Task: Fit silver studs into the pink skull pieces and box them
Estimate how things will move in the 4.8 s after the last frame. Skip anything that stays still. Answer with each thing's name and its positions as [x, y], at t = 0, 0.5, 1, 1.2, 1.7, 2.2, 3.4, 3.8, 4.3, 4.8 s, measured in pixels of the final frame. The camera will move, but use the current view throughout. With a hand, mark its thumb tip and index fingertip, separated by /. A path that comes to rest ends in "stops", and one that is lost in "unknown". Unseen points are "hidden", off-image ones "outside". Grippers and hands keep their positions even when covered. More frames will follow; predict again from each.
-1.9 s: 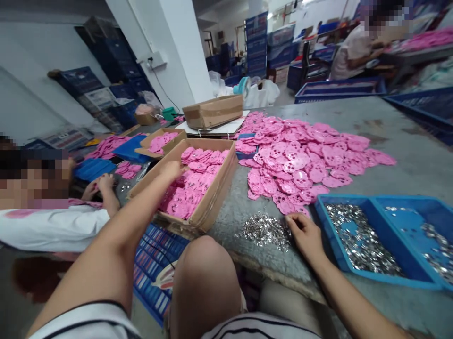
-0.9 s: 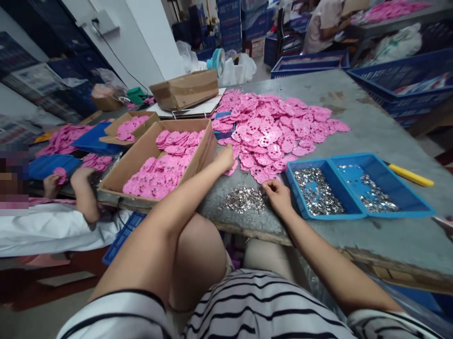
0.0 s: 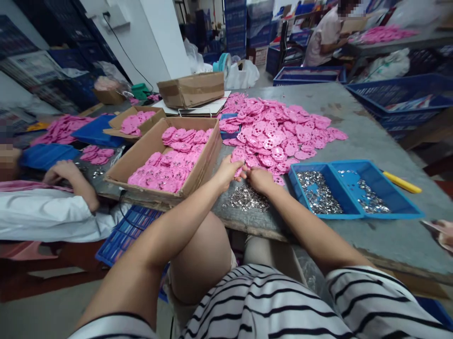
pink skull piece: [238, 169] [237, 158] [234, 159] [235, 158] [234, 158] [240, 170] [247, 160] [247, 159] [248, 160] [240, 161]
silver stud: hidden hidden hidden hidden [245, 175] [258, 170] [254, 165] [254, 164] [255, 164] hidden
left hand: [244, 163]/[242, 161] [244, 168]/[242, 163] [242, 167]/[239, 161] [241, 165]/[239, 161] [241, 167]/[238, 161] [246, 162]/[247, 163] [259, 173]/[252, 151] [258, 173]/[252, 151] [260, 171]/[254, 149] [246, 169]/[244, 153]
right hand: [248, 178]/[247, 178] [254, 174]/[252, 175] [257, 175]/[254, 175] [255, 178]/[251, 178] [244, 177]/[245, 178] [255, 171]/[258, 170] [254, 165]/[258, 166] [253, 164]/[257, 166] [254, 163]/[259, 166] [305, 169]/[304, 167]

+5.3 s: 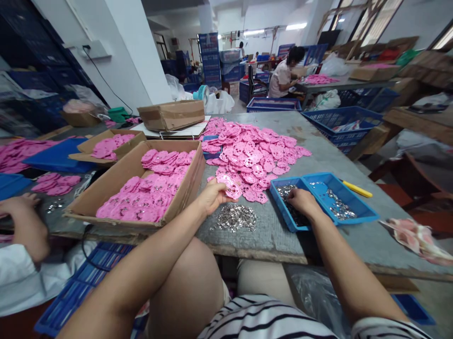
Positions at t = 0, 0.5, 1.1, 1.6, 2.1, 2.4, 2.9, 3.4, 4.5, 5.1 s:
pink skull piece: [229, 185] [229, 188] [233, 187] [237, 187] [234, 181] [234, 180] [233, 180] [233, 182] [232, 186] [238, 192]
silver stud: hidden hidden [276, 185] [241, 189] [241, 187] [240, 186] [240, 186] hidden hidden hidden
left hand: [231, 189]/[230, 179] [232, 190]/[232, 181] [235, 188]/[236, 179] [237, 187]/[240, 177] [240, 185]/[232, 162] [241, 185]/[231, 162] [241, 185]/[234, 163] [239, 187]/[236, 173] [237, 191]/[238, 178] [251, 195]/[243, 187]
right hand: [289, 200]/[285, 200] [289, 195]/[285, 196] [272, 183]/[282, 187] [240, 186]/[244, 191] [240, 184]/[244, 190] [240, 184]/[244, 190] [241, 184]/[245, 189] [263, 177]/[267, 177] [290, 192]/[291, 195] [250, 191]/[255, 195]

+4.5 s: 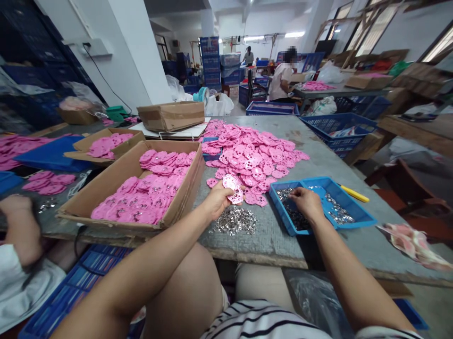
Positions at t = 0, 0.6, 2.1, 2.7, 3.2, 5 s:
pink skull piece: [233, 188] [238, 195] stops
silver stud: hidden [252, 195] [243, 197] [243, 197] [240, 197] hidden
left hand: [237, 194]/[238, 181] [252, 199]/[244, 190] [236, 178]/[250, 179] [237, 178]/[252, 180] [236, 178]/[251, 180] [243, 203]/[241, 188]
right hand: [290, 196]/[291, 198] [251, 194]/[255, 199] [242, 195]/[246, 201] [238, 194]/[245, 201] [240, 196]/[244, 196] [322, 202]/[317, 201]

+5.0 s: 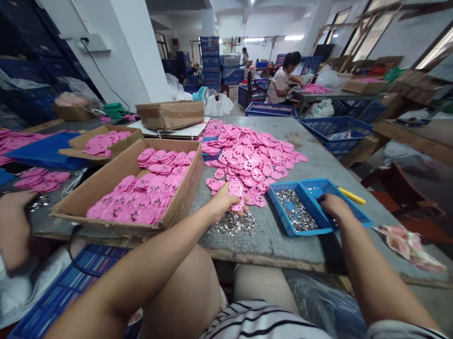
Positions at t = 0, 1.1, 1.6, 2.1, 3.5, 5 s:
silver stud: hidden hidden [257, 194] [245, 192] [242, 193] [250, 186]
left hand: [243, 203]/[241, 188] [242, 202]/[241, 189] [246, 202]/[244, 191] [255, 200]/[242, 190] [233, 177]/[252, 184] [247, 200]/[248, 187]
right hand: [320, 202]/[316, 202] [315, 195]/[314, 196] [262, 195]/[258, 195] [245, 197]/[243, 192] [244, 193]/[245, 198] [250, 186]/[251, 191]

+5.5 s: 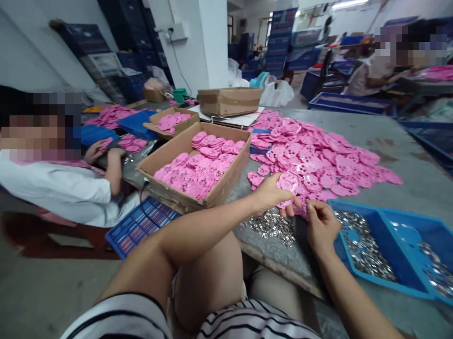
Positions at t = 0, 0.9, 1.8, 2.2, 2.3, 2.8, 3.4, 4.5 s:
pink skull piece: [287, 188] [222, 150] [232, 154] hidden hidden hidden hidden hidden
pink skull piece: hidden hidden hidden hidden hidden [282, 188] [296, 175] [282, 198]
left hand: [293, 198]/[295, 182] [222, 155]/[223, 147] [225, 157]/[232, 155] [253, 141]/[260, 138] [272, 159]/[278, 159] [279, 186]/[283, 188] [315, 174]/[295, 168] [292, 206]/[288, 200]
right hand: [307, 204]/[306, 207] [295, 207]/[295, 211] [297, 208]/[294, 212] [296, 208]/[293, 213] [296, 208]/[293, 213] [297, 208]/[294, 213] [281, 218]/[278, 217] [286, 214]/[282, 217]

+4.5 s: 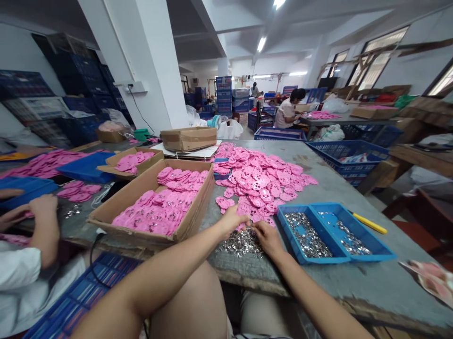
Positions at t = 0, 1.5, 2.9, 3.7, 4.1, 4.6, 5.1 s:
pink skull piece: [243, 213] [245, 210] [246, 203] stops
silver stud: hidden [252, 219] [256, 205] [253, 205] [253, 206] [253, 206] hidden
left hand: [252, 217]/[248, 213] [259, 223]/[250, 211] [260, 215]/[247, 194] [260, 215]/[249, 196] [261, 216]/[249, 196] [261, 216]/[249, 197] [255, 210]/[248, 189]
right hand: [252, 226]/[250, 230] [249, 217]/[254, 222] [256, 202]/[256, 208] [253, 204]/[255, 209] [252, 204]/[255, 210] [252, 204]/[255, 210] [260, 205]/[262, 210]

